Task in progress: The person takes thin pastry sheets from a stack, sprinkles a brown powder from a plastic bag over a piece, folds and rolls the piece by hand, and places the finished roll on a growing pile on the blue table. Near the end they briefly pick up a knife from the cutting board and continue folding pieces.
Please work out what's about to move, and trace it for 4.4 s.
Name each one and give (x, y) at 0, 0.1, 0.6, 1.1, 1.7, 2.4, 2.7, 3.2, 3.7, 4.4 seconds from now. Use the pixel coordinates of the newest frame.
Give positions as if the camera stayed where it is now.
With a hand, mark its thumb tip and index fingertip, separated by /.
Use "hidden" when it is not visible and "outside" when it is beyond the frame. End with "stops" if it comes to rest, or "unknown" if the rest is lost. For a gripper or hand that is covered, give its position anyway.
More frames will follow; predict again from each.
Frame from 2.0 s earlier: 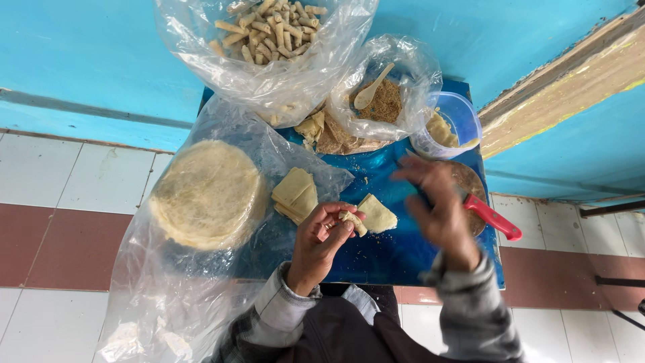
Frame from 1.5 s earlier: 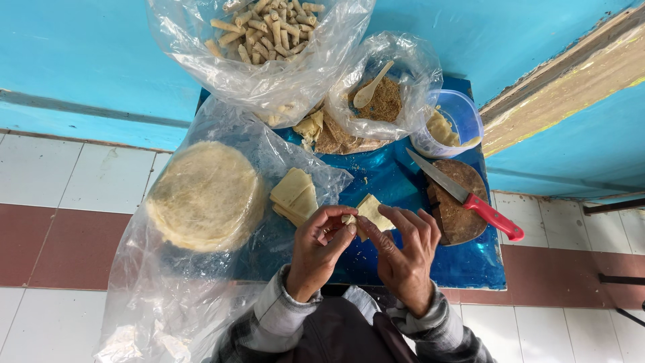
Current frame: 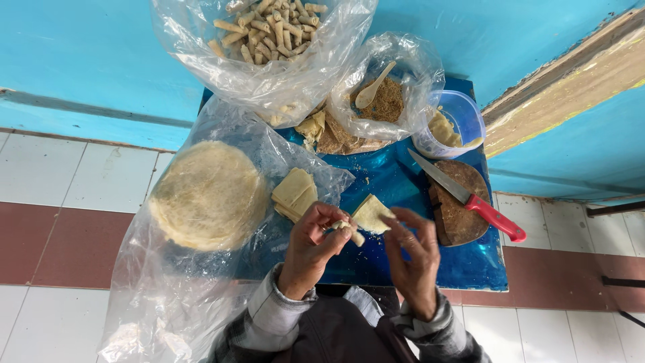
small rolled pastry: (349, 232) (343, 230) (341, 125) hidden hidden hidden hidden hidden hidden hidden
small stack of cut pastry pieces: (373, 215) (373, 215) (373, 215) (368, 214) (369, 214) (374, 215) (384, 216) (382, 274) (402, 262) (385, 264)
left hand: (346, 228)/(342, 216) (345, 229)/(335, 213) (318, 234)/(301, 183) (351, 250)/(356, 234) (350, 241)/(358, 223) (364, 218)/(355, 204) (374, 211)/(366, 201) (374, 280)/(367, 268) (338, 260)/(335, 257) (341, 258)/(337, 257)
right hand: (387, 231)/(384, 217) (364, 245)/(369, 223) (347, 138)/(342, 117) (367, 221)/(367, 208) (372, 219)/(373, 212) (381, 216)/(378, 202) (404, 215)/(408, 194) (393, 267)/(380, 253) (418, 248)/(406, 243) (398, 254)/(385, 247)

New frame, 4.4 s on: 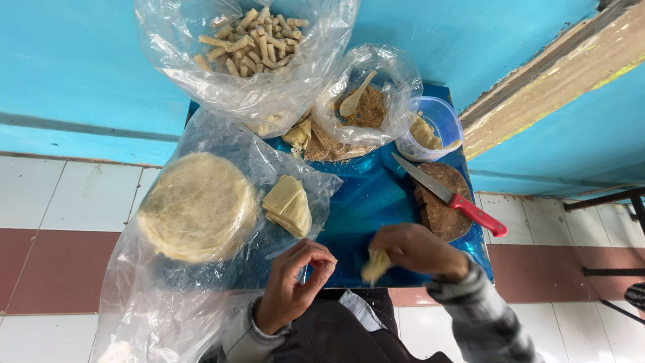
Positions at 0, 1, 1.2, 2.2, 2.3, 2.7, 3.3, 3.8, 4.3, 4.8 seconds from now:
small stack of cut pastry pieces: (376, 266) (354, 194) stops
left hand: (332, 263)/(329, 262) (354, 250)/(350, 245) (363, 257)/(358, 250) (346, 230)/(349, 212) (342, 230)/(347, 213) (348, 242)/(353, 231) (347, 255)/(349, 247) (347, 256)/(351, 244) (349, 251)/(355, 236) (351, 228)/(352, 207)
right hand: (388, 256)/(375, 250) (358, 206)/(358, 194) (359, 201)/(358, 195) (374, 256)/(364, 238) (369, 252)/(363, 232) (360, 235)/(358, 227) (377, 249)/(377, 242) (356, 203)/(356, 196) (362, 193)/(360, 187) (362, 187)/(361, 181)

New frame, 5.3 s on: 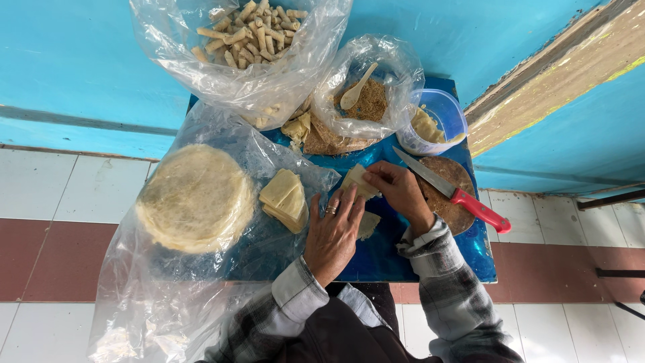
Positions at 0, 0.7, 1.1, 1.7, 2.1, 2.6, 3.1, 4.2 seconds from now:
thin pastry piece: (360, 179) (354, 231) (374, 202) (358, 231) stops
thin pastry piece: hidden hidden hidden hidden hidden hidden (381, 200) (363, 237)
left hand: (353, 221)/(357, 200) (334, 254)/(341, 237) (337, 254)/(343, 237) (344, 261)/(351, 239) (345, 259)/(349, 243) (344, 257)/(349, 242) (344, 259)/(349, 242) (343, 262)/(347, 246)
right hand: (367, 177)/(366, 175) (368, 236)/(368, 229) (384, 216)/(384, 211) (367, 258)/(360, 241) (372, 233)/(372, 216) (367, 189)/(367, 184) (393, 207)/(394, 200) (368, 209)/(370, 196)

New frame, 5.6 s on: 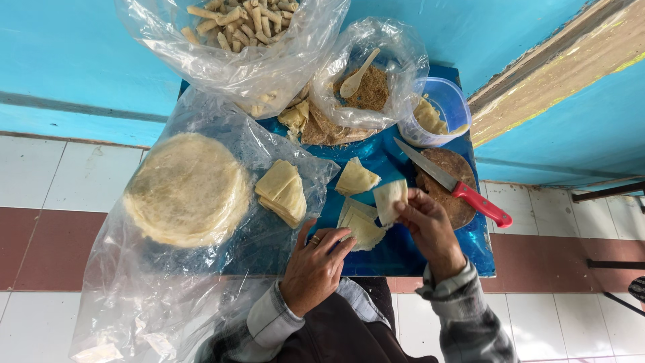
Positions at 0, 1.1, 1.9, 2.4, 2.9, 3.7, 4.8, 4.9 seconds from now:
thin pastry piece: (391, 201) (354, 273) (351, 291) (349, 289) (348, 273) (343, 280) (345, 285) (345, 285)
red-handled knife: (455, 187) (455, 187) (455, 187) (455, 187) (448, 182) (381, 295) (383, 299) (383, 300)
left hand: (343, 256)/(351, 240) (343, 276)/(350, 268) (346, 294)/(348, 286) (345, 291)/(346, 284) (344, 280)/(347, 269) (337, 276)/(344, 265) (342, 281)/(347, 276) (344, 281)/(348, 277)
right hand: (403, 203)/(398, 196) (369, 283)/(371, 270) (357, 302)/(364, 294) (373, 282)/(374, 268) (441, 190)/(456, 173) (378, 307)/(391, 277) stops

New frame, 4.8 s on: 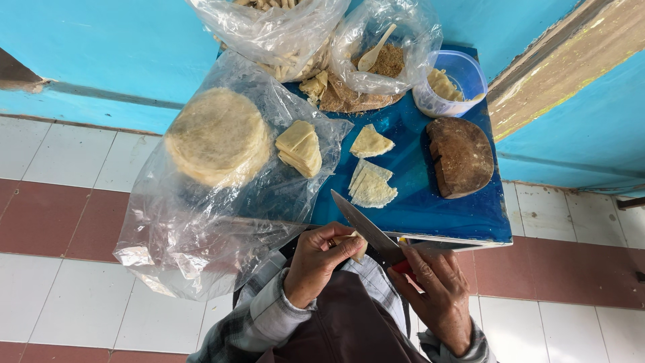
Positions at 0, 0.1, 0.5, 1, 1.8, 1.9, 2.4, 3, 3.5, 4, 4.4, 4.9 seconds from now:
thin pastry piece: (358, 246) (358, 247) (359, 249) (359, 250) (360, 252) (360, 253) (361, 252) (361, 254) (360, 254) (363, 255) (366, 246) (370, 228)
red-handled knife: (394, 257) (394, 258) (393, 258) (391, 257) (389, 259) (388, 258) (388, 257) (389, 256) (392, 262) (390, 261) (403, 243) (456, 138)
left hand: (355, 242)/(360, 238) (357, 242)/(361, 240) (356, 244)/(361, 241) (356, 244)/(359, 241) (356, 246)/(358, 243) (358, 248)/(359, 244) (359, 248)/(362, 244) (362, 250)/(365, 247) (362, 250)/(366, 244) (364, 253)/(366, 252) (361, 248)/(368, 241) (366, 222)/(371, 217)
right hand: (392, 275)/(405, 243) (391, 276)/(404, 244) (391, 276)/(405, 244) (388, 277)/(401, 246) (383, 276)/(398, 245) (383, 274)/(397, 244) (384, 273)/(397, 243) (382, 272)/(395, 241) (385, 275)/(390, 258) (388, 272)/(387, 259) (409, 248)/(403, 256) (455, 130)/(454, 123)

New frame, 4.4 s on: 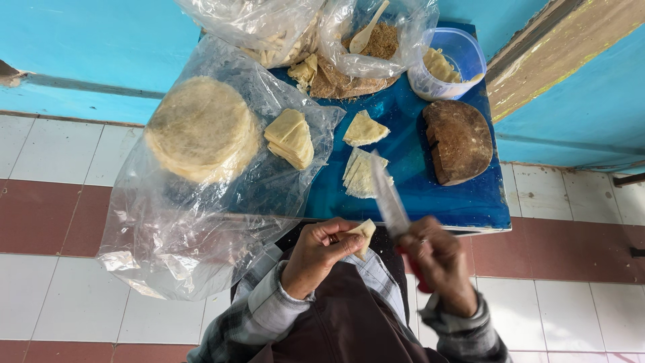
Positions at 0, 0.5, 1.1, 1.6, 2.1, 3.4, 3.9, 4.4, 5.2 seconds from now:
thin pastry piece: (363, 237) (367, 218) (371, 220) (374, 224) (356, 213) (372, 201) (372, 199) (374, 193) (374, 193)
red-handled knife: (401, 232) (454, 121) stops
left hand: (358, 239)/(365, 232) (362, 212)/(367, 206) (363, 214)/(371, 206) (363, 221)/(370, 215) (354, 215)/(350, 204) (361, 202)/(361, 176) (362, 207)/(361, 187) (361, 208)/(358, 200) (358, 203)/(357, 191)
right hand: (407, 237)/(402, 245) (452, 112)/(451, 105) (374, 217)/(380, 198) (389, 222)/(396, 215) (411, 130)/(422, 127) (386, 208)/(389, 200) (381, 204)/(385, 198) (388, 179)/(390, 169) (369, 140)/(370, 139)

